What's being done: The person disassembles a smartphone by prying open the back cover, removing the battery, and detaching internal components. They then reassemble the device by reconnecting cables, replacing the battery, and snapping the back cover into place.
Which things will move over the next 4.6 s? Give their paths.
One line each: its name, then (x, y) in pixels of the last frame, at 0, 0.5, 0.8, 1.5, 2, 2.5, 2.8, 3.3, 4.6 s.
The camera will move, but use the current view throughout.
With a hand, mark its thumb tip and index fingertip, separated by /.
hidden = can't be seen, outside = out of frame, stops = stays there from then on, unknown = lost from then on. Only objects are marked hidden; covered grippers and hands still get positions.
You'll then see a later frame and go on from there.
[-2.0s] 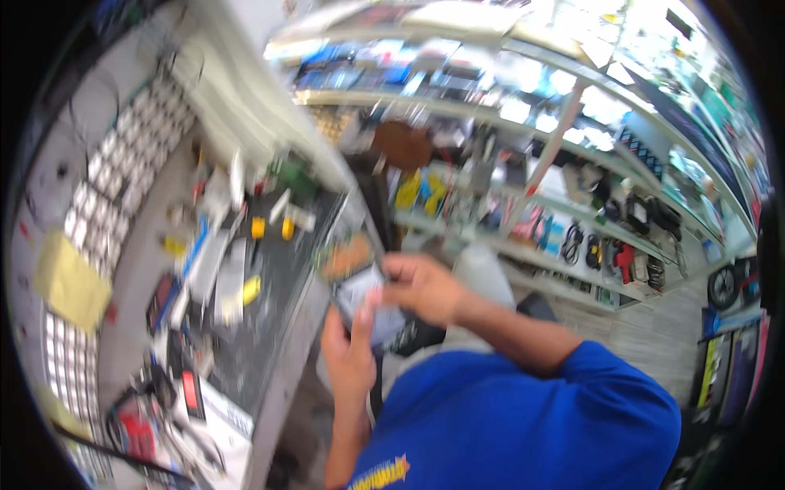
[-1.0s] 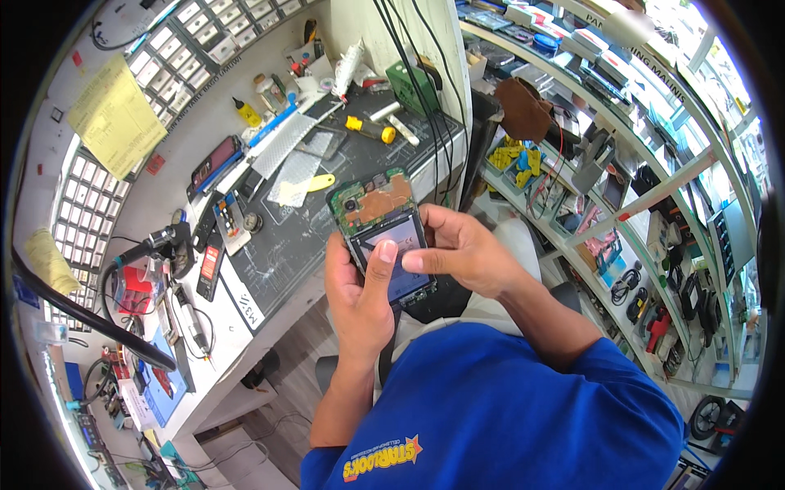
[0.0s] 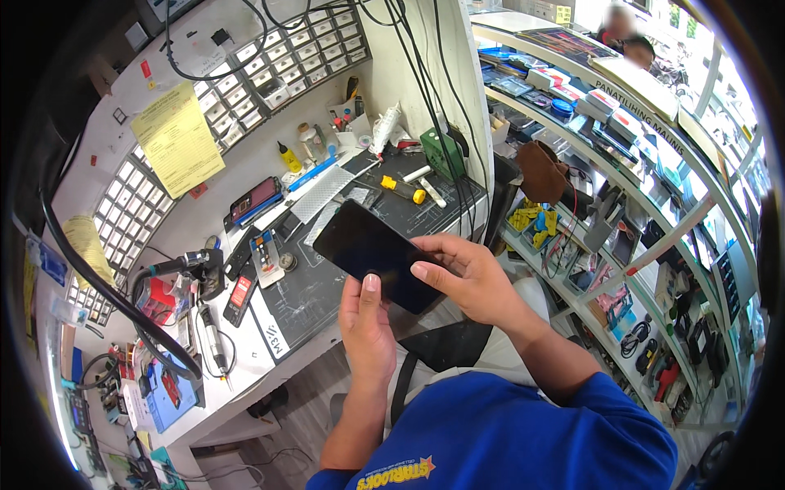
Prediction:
black smartphone with open back: (378, 256) (378, 271) (365, 278) (349, 290) (343, 294) (349, 296) (351, 294) (371, 277) (376, 280)
left hand: (367, 277)/(374, 257) (407, 279)/(373, 257) (359, 287)/(353, 233) (313, 305)/(355, 229) (292, 307)/(352, 222) (292, 305)/(358, 221) (297, 304)/(363, 222) (418, 305)/(341, 247) (425, 309)/(342, 244)
right hand: (416, 273)/(410, 242) (414, 303)/(404, 274) (431, 300)/(409, 284) (438, 286)/(420, 286) (412, 346)/(403, 326) (401, 350)/(395, 332) (406, 354)/(400, 333) (418, 287)/(404, 281) (416, 293)/(410, 290)

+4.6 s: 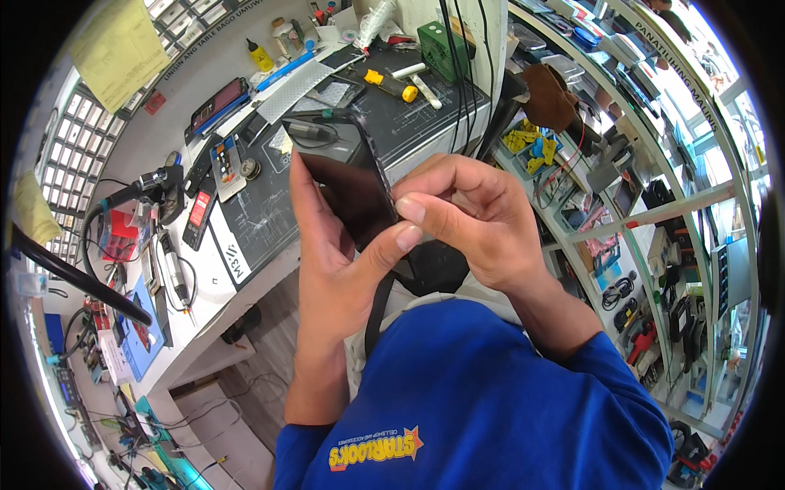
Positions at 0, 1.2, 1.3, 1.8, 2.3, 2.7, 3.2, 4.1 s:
right hand: (407, 205)/(397, 200) (421, 206)/(415, 200) stops

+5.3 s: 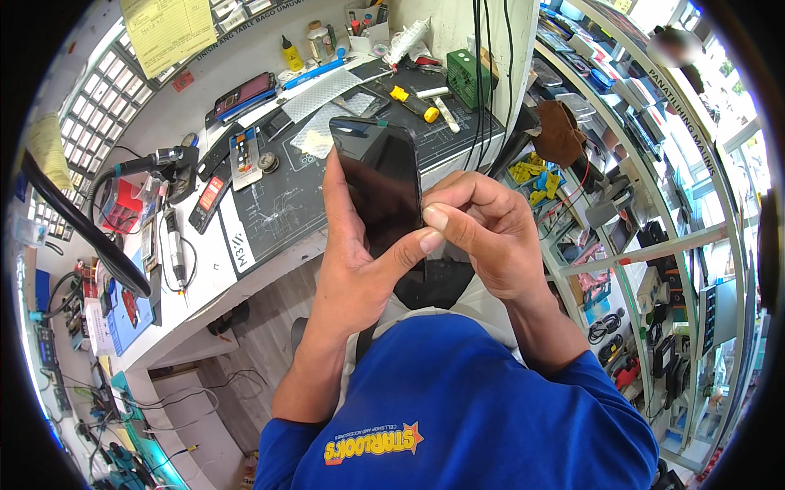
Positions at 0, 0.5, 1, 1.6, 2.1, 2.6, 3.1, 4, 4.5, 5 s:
black smartphone with open back: (380, 186) (381, 187) (358, 205) (371, 185) (373, 215) (371, 235) (369, 235) (307, 268) (281, 297) (261, 267)
black charging cable: hidden hidden hidden hidden hidden hidden hidden (488, 182) (431, 229) (353, 262)
right hand: (436, 218)/(429, 209) (437, 219)/(432, 212) (423, 227)/(406, 194) (411, 231)/(400, 205) (409, 252)/(396, 233) (395, 263)/(389, 251) (403, 250)/(393, 243) (464, 210)/(466, 208) (440, 227)/(441, 225) (365, 268)/(357, 271)

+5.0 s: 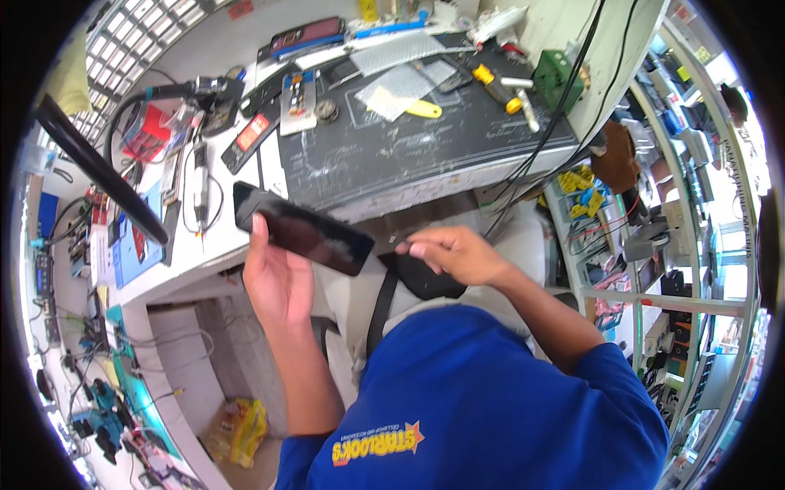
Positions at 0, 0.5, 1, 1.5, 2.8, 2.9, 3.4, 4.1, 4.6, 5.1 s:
black smartphone with open back: (303, 229) (292, 235) (291, 237) (310, 234) (370, 214) (364, 211) (380, 173) (346, 169) (310, 184) (312, 192)
black charging cable: (402, 240) (423, 242) (539, 180) hidden hidden hidden hidden hidden hidden hidden
black charging cable: hidden hidden hidden hidden (550, 163) (544, 219) (626, 335) (576, 264) (438, 236) (431, 229)
left hand: (252, 224)/(262, 205) (239, 229)/(246, 219) (242, 228)/(250, 212) (262, 220)/(279, 207) (322, 193)/(339, 176) (313, 187)/(327, 169) (333, 147)/(352, 134) (304, 140)/(315, 130) (265, 164)/(282, 151) (255, 170)/(270, 155)
right hand: (414, 250)/(403, 249) (431, 245)/(415, 243) (551, 166)/(547, 159) (547, 118)/(548, 116) (547, 171)/(534, 172) (551, 223)/(538, 222) (620, 347)/(606, 348) (597, 275)/(594, 255) (458, 258)/(456, 233) (444, 250)/(450, 226)

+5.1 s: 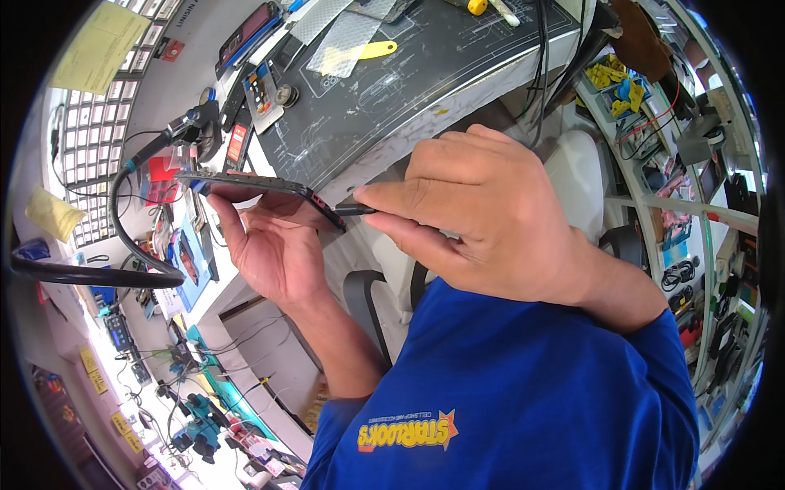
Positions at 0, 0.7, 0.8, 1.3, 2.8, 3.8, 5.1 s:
black smartphone with open back: (264, 198) (267, 197) (266, 198) (299, 179) (329, 197) (328, 194) (345, 193)
black charging cable: (356, 209) (364, 208) (362, 207) (412, 208) (417, 230) (380, 205) (400, 230)
left hand: (206, 206)/(208, 191) (211, 210)/(216, 189) (208, 213)/(212, 188) (247, 187)/(250, 161) (307, 193)/(304, 177) (316, 190)/(317, 184) (337, 188)/(333, 168)
right hand: (388, 224)/(374, 199) (391, 222)/(378, 200) (386, 222)/(375, 199) (377, 158)/(355, 145) (395, 108)/(390, 110) (360, 75)/(348, 46) (382, 129)/(372, 126)

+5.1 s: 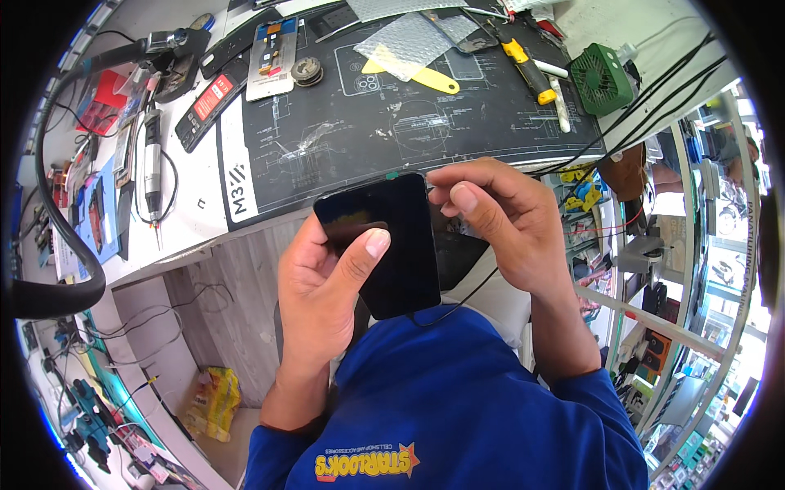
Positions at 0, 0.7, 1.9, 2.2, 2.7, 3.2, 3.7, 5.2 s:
black smartphone with open back: (383, 246) (365, 247) (346, 243) (337, 252) (324, 251) (323, 244) (325, 240) (326, 238)
black charging cable: (448, 314) (449, 310) (413, 303) (416, 316) (402, 309) (408, 310) (414, 304) (412, 312)
spare phone screen panel: (272, 59) (272, 59) (272, 59) (272, 59) (277, 79) (258, 36) outside (376, 102)
small bubble wrap pouch: (404, 45) (404, 45) (393, 29) (390, 38) stops
left hand: (378, 238)/(372, 206) (346, 234)/(338, 203) (332, 222)/(336, 198) (330, 236)/(333, 210) (311, 234)/(313, 211) (311, 234)/(312, 207) (305, 225)/(306, 203) (310, 217)/(313, 201)
right hand: (456, 194)/(437, 179) (416, 109)/(432, 79) (403, 45)/(414, 42) (349, 42)/(352, 37) (284, 76)/(259, 89) (276, 11)/(270, 4) (455, 13)/outside (373, 115)/(376, 91)

